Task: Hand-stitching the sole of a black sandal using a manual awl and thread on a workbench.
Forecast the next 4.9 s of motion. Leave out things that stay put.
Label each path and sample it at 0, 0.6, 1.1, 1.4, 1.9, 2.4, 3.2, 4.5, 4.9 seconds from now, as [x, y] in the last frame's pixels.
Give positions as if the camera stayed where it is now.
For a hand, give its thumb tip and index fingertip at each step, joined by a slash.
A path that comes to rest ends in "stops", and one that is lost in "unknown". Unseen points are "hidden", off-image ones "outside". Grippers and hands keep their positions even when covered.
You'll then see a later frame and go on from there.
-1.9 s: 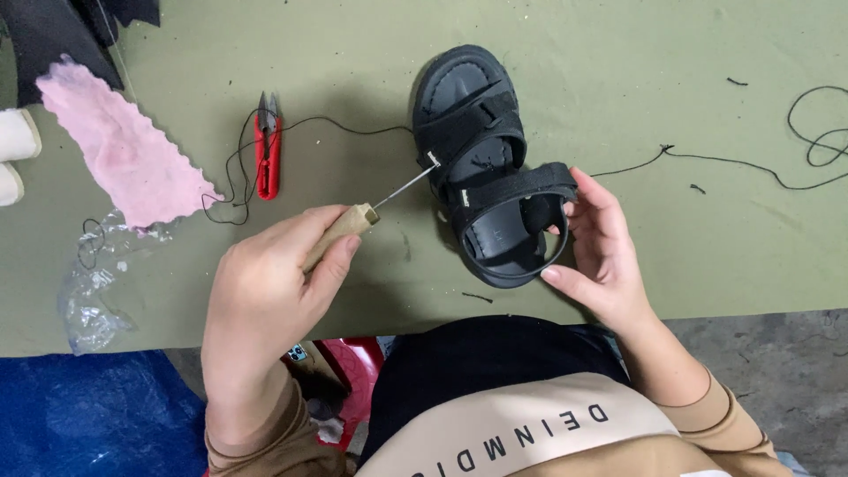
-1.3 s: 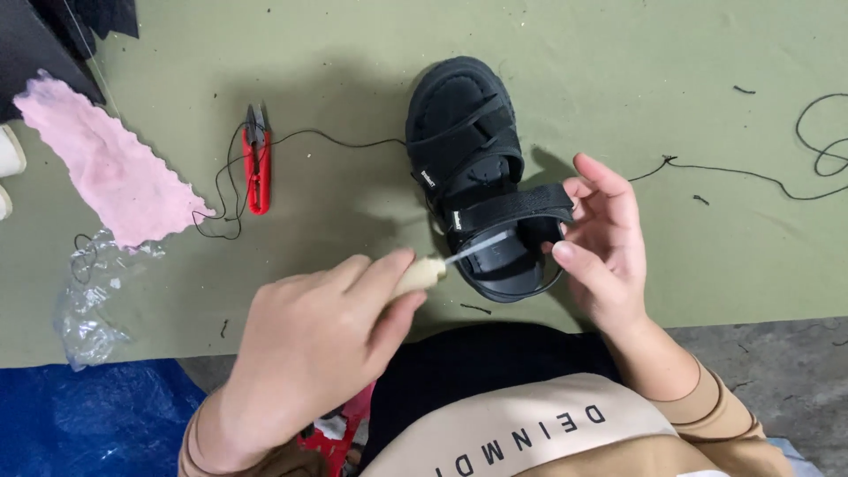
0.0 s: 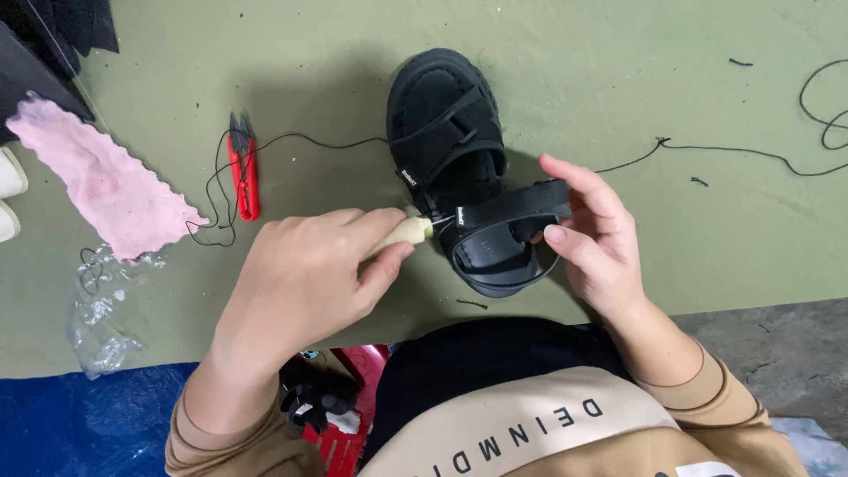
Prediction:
wooden-handled awl: [412, 232] [419, 246] [425, 244] [429, 243] [433, 238] [433, 236] [434, 237] [446, 236] [437, 239]
left hand: [395, 243]/[390, 235] [403, 259]/[401, 241] [413, 259]/[407, 232] [415, 257]/[411, 232] [420, 253]/[414, 227] [418, 249]/[415, 222] [421, 251]/[417, 225] [436, 258]/[423, 223] [425, 260]/[421, 224]
right hand: [545, 228]/[547, 165] [551, 253]/[539, 289] [552, 245]/[539, 288] [557, 242]/[542, 286] [554, 250]/[547, 282] [553, 248]/[551, 279] [556, 245]/[552, 277] [514, 284]/[498, 262] [514, 271]/[496, 254]

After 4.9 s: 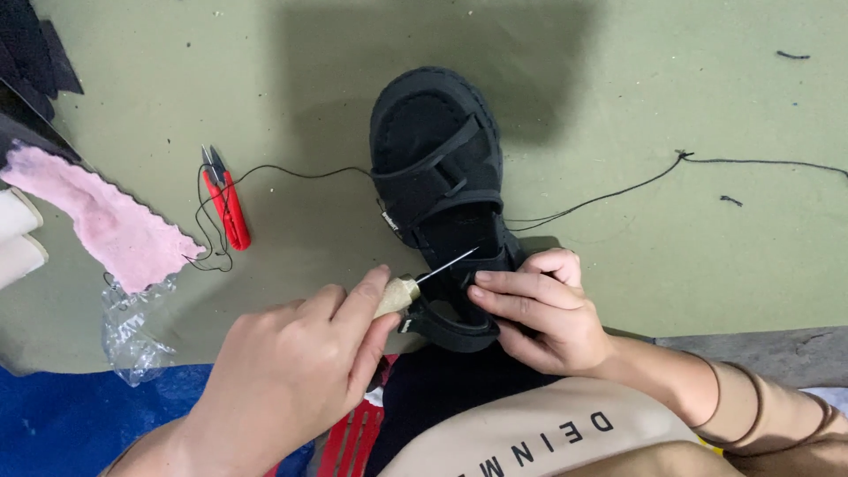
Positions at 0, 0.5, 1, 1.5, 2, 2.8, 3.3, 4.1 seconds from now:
wooden-handled awl: [400, 293] [397, 296] [403, 294] [419, 291] [428, 284] [434, 272] [432, 266] [435, 261]
left hand: [385, 320]/[382, 276] [384, 321]/[375, 279] [393, 319]/[380, 278] [410, 317]/[378, 322] [422, 309]/[390, 318] [427, 296]/[400, 298] [419, 289]/[412, 267] [422, 279]/[410, 274]
right hand: [497, 309]/[475, 295] [504, 318]/[478, 300] [507, 315]/[481, 301] [495, 335]/[481, 300] [504, 304]/[480, 297] [508, 291]/[480, 290] stops

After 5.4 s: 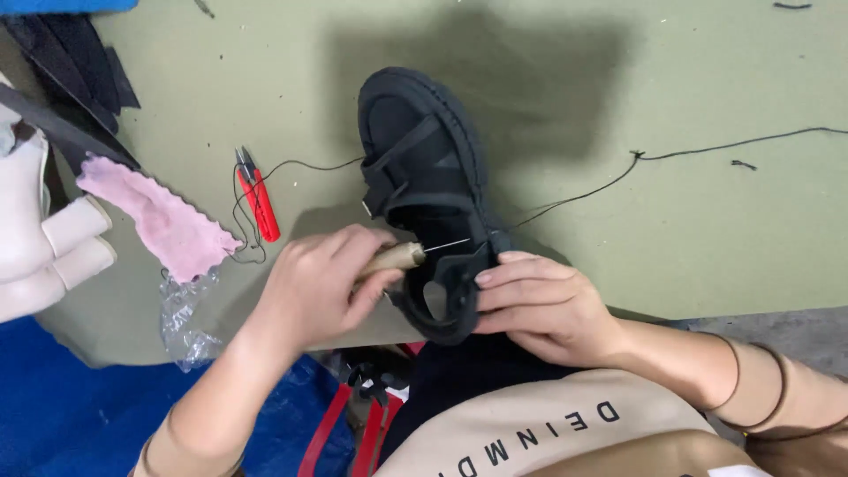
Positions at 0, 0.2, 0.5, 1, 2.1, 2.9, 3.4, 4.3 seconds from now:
black sandal: [432, 205] [453, 195] [457, 191] [455, 187] [463, 195] [441, 141] [437, 143] [433, 136]
wooden-handled awl: [403, 256] [437, 248] [447, 242] [455, 233] [428, 247] [407, 198] stops
long black thread: [637, 156] [637, 156] [637, 156] [637, 156] [637, 156] outside outside [587, 139]
left hand: [397, 272]/[393, 244] [412, 270]/[400, 246] [430, 265]/[407, 253] [444, 254]/[418, 251] [414, 267]/[407, 252] [394, 212]/[402, 189] [395, 214]/[401, 192] [397, 211]/[401, 185]
right hand: [497, 327]/[475, 327] [512, 321]/[507, 314] [523, 298]/[504, 298] [527, 284]/[501, 287] [629, 257]/[593, 265] outside unknown

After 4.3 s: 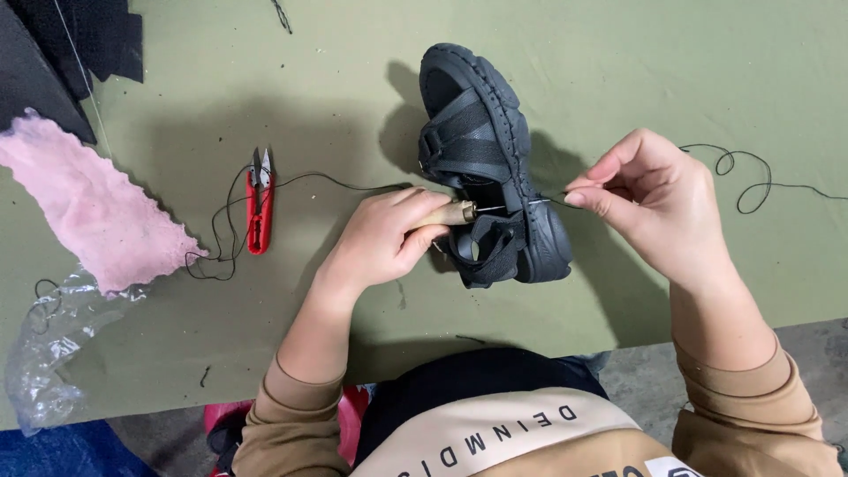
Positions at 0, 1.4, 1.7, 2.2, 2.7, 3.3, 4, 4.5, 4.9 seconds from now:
black sandal: [490, 168] [499, 162] [504, 162] [508, 159] [489, 177] [477, 191] [477, 202] stops
wooden-handled awl: [456, 213] [467, 209] [478, 211] [488, 219] [475, 224] [479, 246] stops
long black thread: [583, 196] [683, 151] [690, 151] [700, 151] [672, 162] [674, 150] [677, 152] [703, 155] [712, 158]
left hand: [442, 225]/[446, 205] [455, 223]/[449, 218] [469, 228]/[462, 222] [485, 237]/[479, 231] [486, 237]/[470, 249] [470, 250]/[479, 274] [490, 258]/[478, 268] [483, 267]/[466, 272] [484, 264]/[469, 269]
right hand: [570, 197]/[595, 184] [588, 199]/[576, 190] [606, 199]/[577, 187] [570, 211]/[581, 181] [544, 197]/[555, 192] [545, 194]/[550, 192] [539, 212]/[547, 199] [559, 202]/[552, 199] [561, 195]/[559, 192]

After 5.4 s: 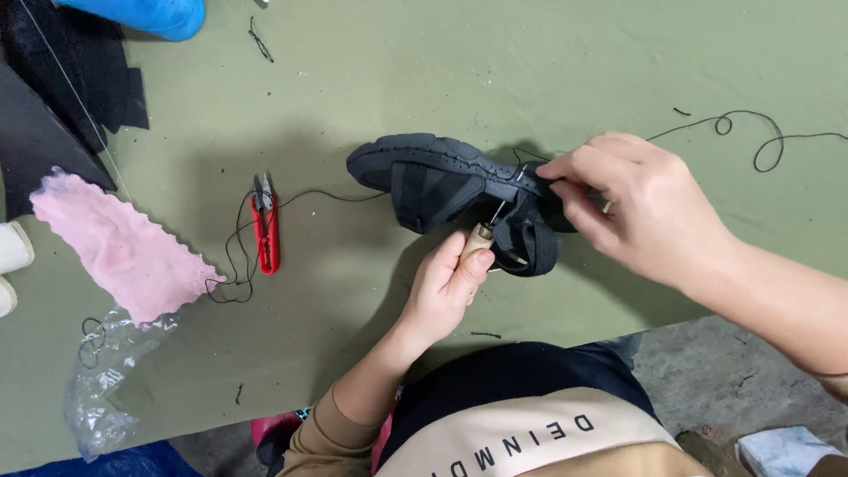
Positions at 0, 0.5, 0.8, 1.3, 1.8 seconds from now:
long black thread: [676, 129] [694, 125] [680, 127] stops
right hand: [565, 184]/[550, 177] [589, 193]/[552, 162] [544, 196]/[554, 165] [548, 198]/[542, 167] [556, 191]/[547, 171]

